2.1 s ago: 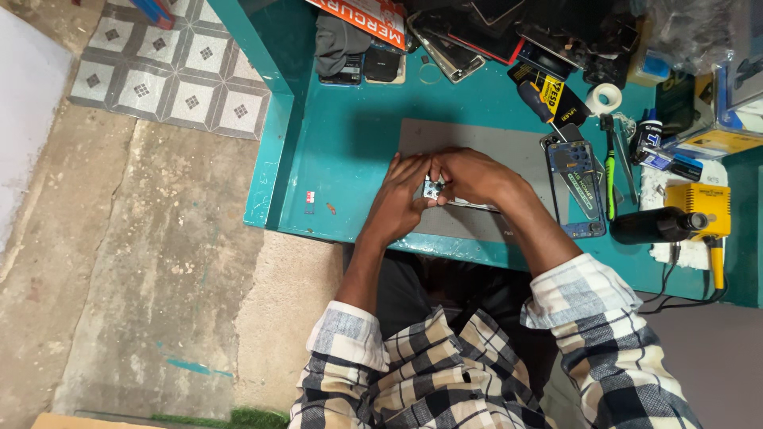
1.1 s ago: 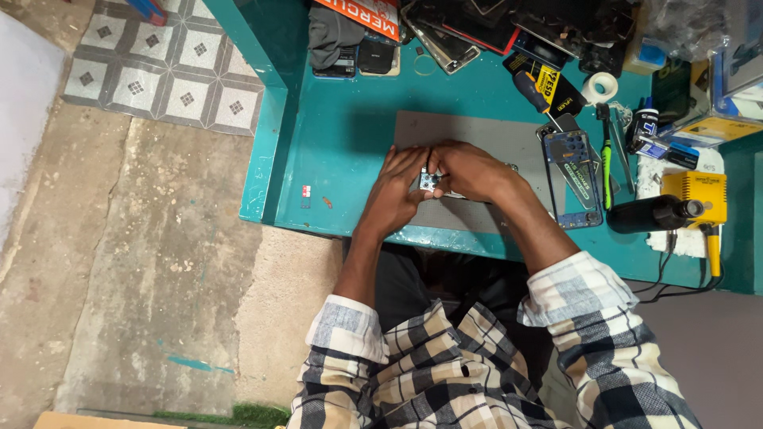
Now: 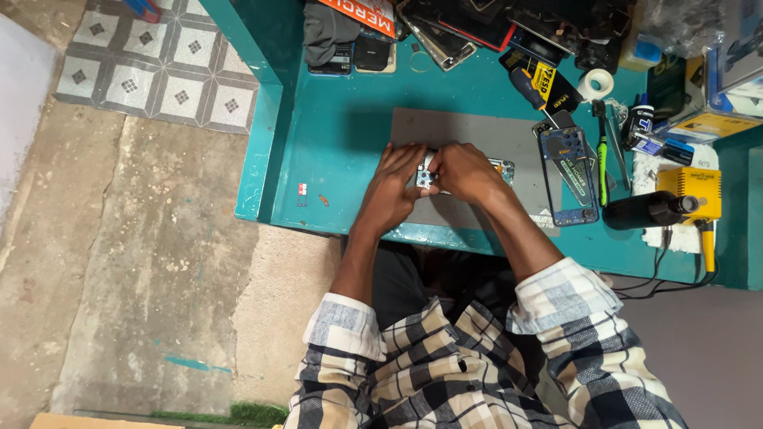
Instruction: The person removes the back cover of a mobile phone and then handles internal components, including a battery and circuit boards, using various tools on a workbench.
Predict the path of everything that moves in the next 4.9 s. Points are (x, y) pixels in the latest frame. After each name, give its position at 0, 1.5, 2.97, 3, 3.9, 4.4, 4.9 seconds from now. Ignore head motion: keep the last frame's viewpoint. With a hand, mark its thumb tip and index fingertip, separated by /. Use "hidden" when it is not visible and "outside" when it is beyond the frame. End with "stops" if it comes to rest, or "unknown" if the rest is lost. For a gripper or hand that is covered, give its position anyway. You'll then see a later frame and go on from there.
green and black toothbrush: (602, 158) (611, 126) (487, 145) (486, 144) (522, 145) (503, 134) (499, 126)
small silver metal shield: (427, 161) (407, 176) hidden hidden hidden hidden hidden
left hand: (435, 191)/(424, 145) (401, 176)/(402, 168) (402, 181)/(402, 177) (403, 182)/(402, 178) (408, 180)/(406, 178) (418, 193)/(416, 191) (413, 188)/(415, 193)
right hand: (433, 186)/(434, 172) (598, 155)/(612, 159) (489, 159)/(462, 151) (491, 155)/(464, 148) (438, 173)/(458, 171) (433, 177)/(443, 167) (437, 172)/(445, 162)

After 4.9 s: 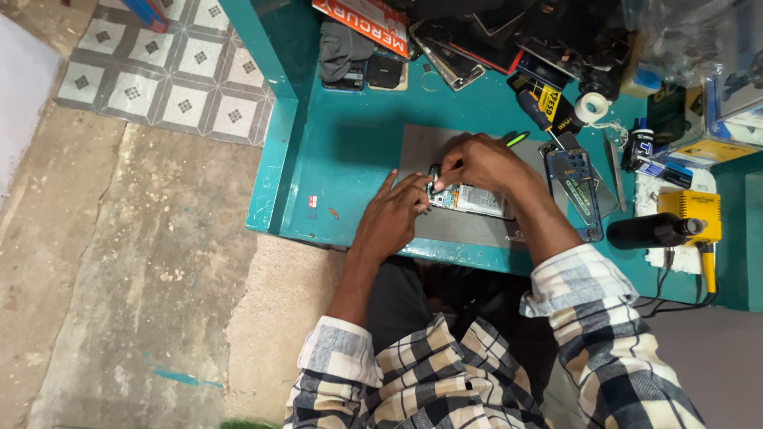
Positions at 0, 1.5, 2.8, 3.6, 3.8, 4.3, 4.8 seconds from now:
green and black toothbrush: (505, 144) (502, 141) (497, 130) (495, 136) (512, 135) (532, 152) (517, 148)
right hand: (442, 186)/(450, 176) (445, 184)/(447, 173) (445, 182)/(448, 173) (445, 180)/(443, 177) (450, 179)/(453, 169) (483, 147)/(486, 138) (445, 207)/(442, 193)

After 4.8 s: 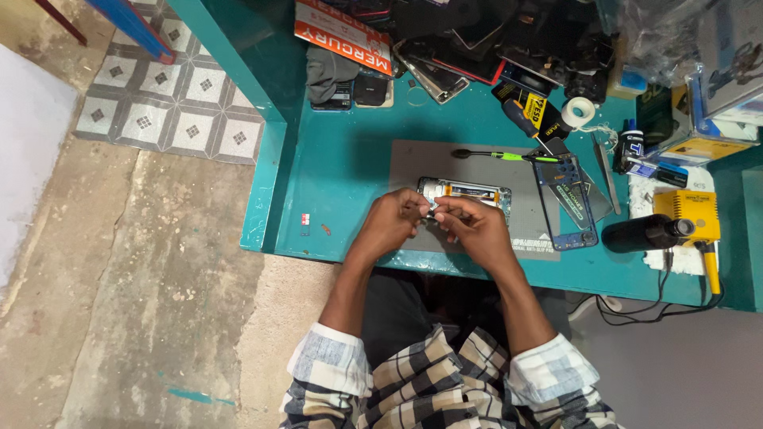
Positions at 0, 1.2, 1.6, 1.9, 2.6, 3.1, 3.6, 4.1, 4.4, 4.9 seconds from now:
left hand: (426, 208)/(425, 210) (425, 215)/(430, 215) (418, 212)/(419, 220) (424, 211)/(419, 222) (415, 205)/(419, 193) (421, 205)/(421, 198) stops
right hand: (437, 217)/(434, 202) (433, 224)/(433, 218) (428, 225)/(428, 206) (431, 220)/(427, 212) (425, 205)/(429, 194) (428, 205)/(432, 196) (439, 209)/(433, 193) (444, 214)/(431, 199) (444, 218)/(429, 201) (443, 220)/(431, 203)

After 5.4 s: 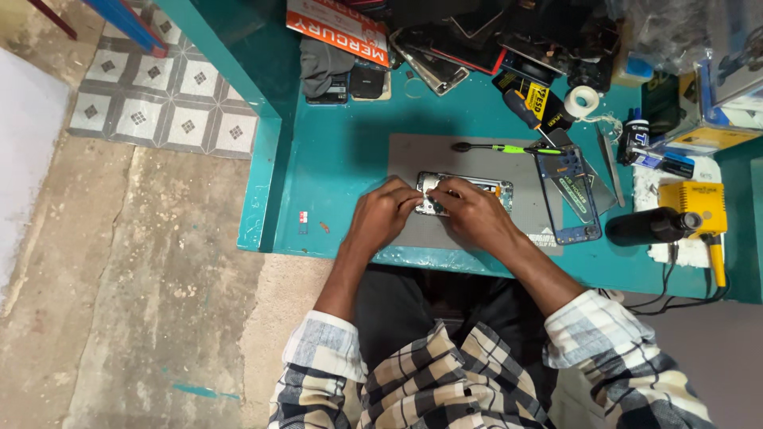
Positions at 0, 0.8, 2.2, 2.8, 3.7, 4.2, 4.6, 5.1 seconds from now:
small silver metal shield: (424, 195) (423, 198) (421, 197) (419, 196) (433, 197) (432, 196) (436, 197) (440, 199)
right hand: (446, 212)/(431, 193) (447, 211)/(428, 194) (444, 210)/(428, 197) (449, 197)/(432, 186) stops

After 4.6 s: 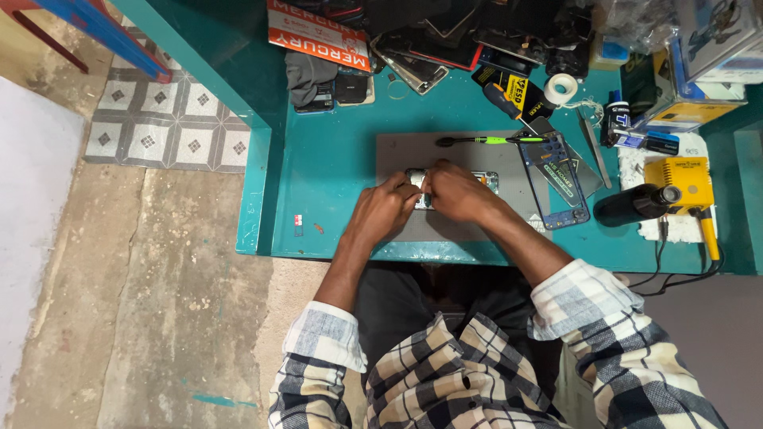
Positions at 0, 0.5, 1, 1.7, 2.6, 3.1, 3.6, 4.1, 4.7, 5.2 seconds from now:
green and black toothbrush: (490, 141) (490, 141) (490, 141) (490, 141) (502, 150) (504, 145) hidden hidden (494, 163) (492, 130)
left hand: (417, 196)/(414, 191) (418, 196)/(416, 192) (427, 200)/(428, 192) (431, 202)/(433, 191) (408, 196)/(404, 190) (410, 198)/(407, 192) (411, 200)/(405, 195) (413, 203)/(407, 198) stops
right hand: (440, 196)/(430, 192) (439, 193)/(429, 190) (435, 196)/(435, 198) (440, 195)/(437, 198) (463, 145)/(470, 143) (468, 145)/(473, 140) (521, 223)/(518, 201) (588, 250)/(589, 240) (428, 190)/(429, 185) (431, 183)/(430, 177)

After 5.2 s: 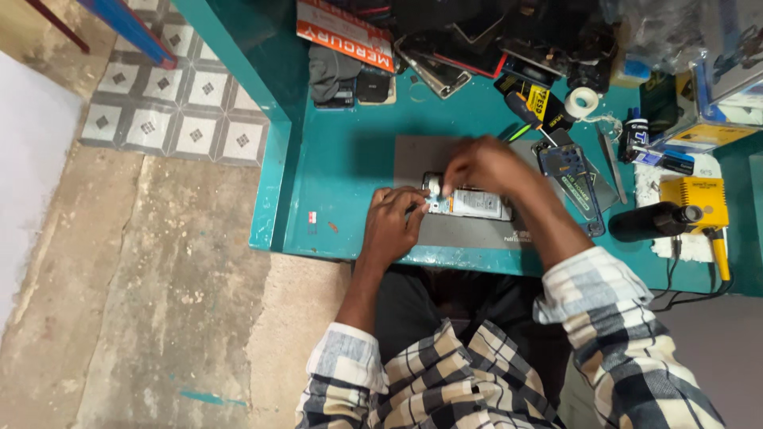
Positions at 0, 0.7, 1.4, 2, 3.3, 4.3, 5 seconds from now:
green and black toothbrush: (510, 138) (507, 140) (504, 142) (501, 141) (505, 214) (505, 137) (495, 129)
right hand: (446, 188)/(445, 182) (451, 190)/(446, 190) (444, 193)/(445, 188) (449, 186)/(446, 187) (464, 206)/(450, 201) (455, 180)/(450, 178) (446, 205)/(463, 190)

